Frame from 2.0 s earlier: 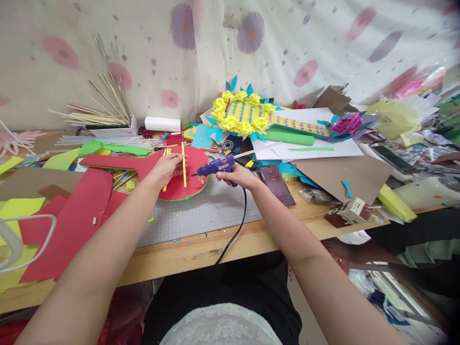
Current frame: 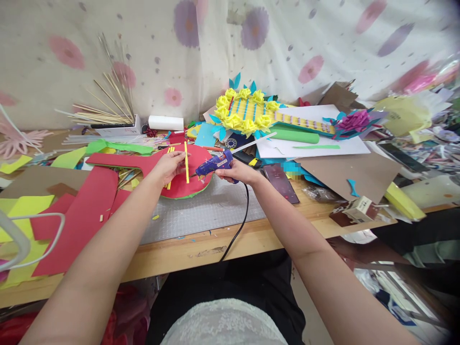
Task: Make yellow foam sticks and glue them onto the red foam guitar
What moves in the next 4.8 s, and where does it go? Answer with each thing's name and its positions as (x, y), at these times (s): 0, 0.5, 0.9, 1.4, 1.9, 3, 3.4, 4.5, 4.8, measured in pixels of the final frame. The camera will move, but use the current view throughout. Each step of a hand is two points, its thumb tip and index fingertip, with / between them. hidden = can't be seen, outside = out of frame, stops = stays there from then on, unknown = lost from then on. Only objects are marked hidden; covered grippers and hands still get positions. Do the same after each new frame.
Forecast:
blue hot glue gun: (218, 163) (218, 160) (217, 158) (218, 155) (219, 152) (222, 151) (221, 151) (222, 149) (219, 152)
yellow foam stick: (187, 163) (188, 164) (188, 165) (188, 167) (188, 169) (188, 173) stops
left hand: (187, 154)/(188, 155) (188, 155)/(189, 156) (188, 157)/(190, 158) (192, 157)/(191, 159) (193, 160)/(190, 162) (196, 164)/(193, 166) stops
right hand: (215, 172)/(221, 176) (215, 169)/(212, 165) (214, 166)/(209, 154) (214, 163)/(214, 164) (214, 160)/(225, 166) (216, 159)/(226, 164) (215, 159)/(226, 163) (217, 156)/(227, 161) (215, 160)/(223, 164)

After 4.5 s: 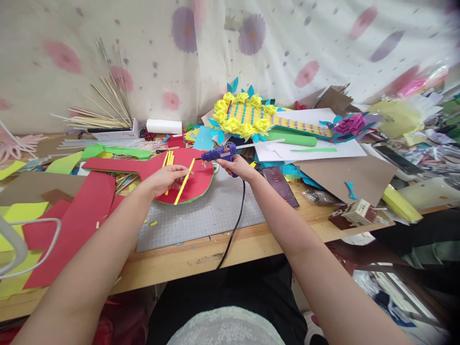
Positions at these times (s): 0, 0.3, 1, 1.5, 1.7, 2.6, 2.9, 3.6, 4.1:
blue hot glue gun: (221, 153) (218, 156) (221, 155) (240, 159) (238, 160) (242, 162) stops
yellow foam stick: (185, 181) (185, 180) (185, 180) (181, 169) (180, 169) (196, 172) stops
left hand: (193, 172)/(191, 175) (192, 171)/(190, 174) (192, 172)/(190, 174) (187, 160)/(186, 162) (187, 159)/(185, 162) (201, 167)/(197, 167) (202, 169)/(197, 168) stops
right hand: (216, 160)/(226, 165) (214, 164)/(222, 168) (216, 163)/(227, 168) (233, 164)/(239, 165) (232, 165)/(239, 166) (212, 163)/(214, 164) (213, 166)/(211, 163) stops

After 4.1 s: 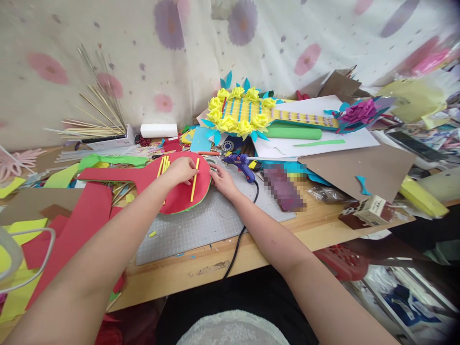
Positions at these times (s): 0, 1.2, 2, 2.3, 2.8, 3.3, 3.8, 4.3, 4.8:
red foam guitar: (175, 184) (175, 184) (175, 184) (175, 184) (165, 189) (162, 192) stops
yellow foam stick: (195, 180) (192, 180) (192, 181) (193, 181) (176, 197) stops
left hand: (201, 175)/(196, 173) (195, 173)/(193, 172) (196, 174)/(192, 172) (197, 174)/(192, 174) (192, 189)/(183, 186) (185, 196)/(179, 192) (184, 195)/(178, 195) (185, 194)/(180, 194) (184, 195)/(177, 189)
right hand: (209, 171)/(206, 166) (209, 172)/(206, 166) (210, 173)/(206, 167) (210, 172)/(207, 169) (202, 179)/(207, 186) (192, 178)/(190, 177) (192, 180)/(192, 180) (193, 180)/(193, 180) (195, 173)/(197, 173)

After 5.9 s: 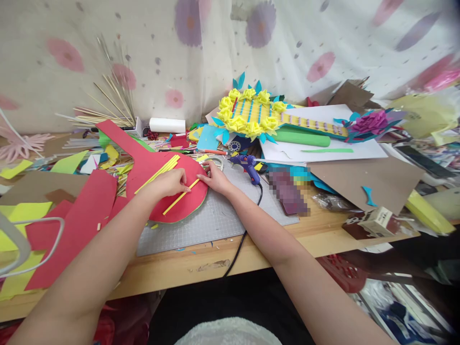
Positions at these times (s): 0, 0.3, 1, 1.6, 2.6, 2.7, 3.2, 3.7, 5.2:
left hand: (189, 190)/(182, 184) (189, 191)/(183, 184) (189, 187)/(181, 184) (192, 179)/(201, 175) (194, 181)/(200, 178) (194, 182)/(200, 178) (195, 182)/(202, 176) (196, 182)/(202, 177) (192, 187)/(201, 177)
right hand: (197, 176)/(201, 166) (196, 178)/(201, 166) (197, 175)/(201, 165) (204, 169)/(203, 159) (206, 171)/(201, 160) (206, 171)/(201, 160) (207, 169)/(202, 161) (215, 163)/(212, 158) (204, 171)/(202, 164)

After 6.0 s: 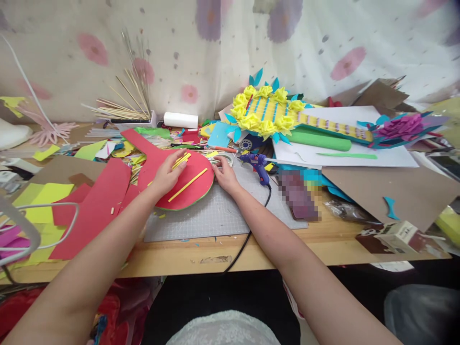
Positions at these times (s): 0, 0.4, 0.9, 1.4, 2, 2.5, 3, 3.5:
yellow foam stick: (175, 168) (171, 174) (172, 176) (181, 176) (168, 171) (169, 172) (180, 177) (180, 178)
left hand: (185, 161)/(187, 150) (171, 168)/(167, 169) (176, 174)/(172, 173) (184, 171)/(179, 171) (164, 162)/(160, 161) (175, 168)/(171, 165) (188, 175)/(181, 175) (186, 174)/(181, 174)
right hand: (213, 165)/(213, 159) (217, 163)/(219, 168) stops

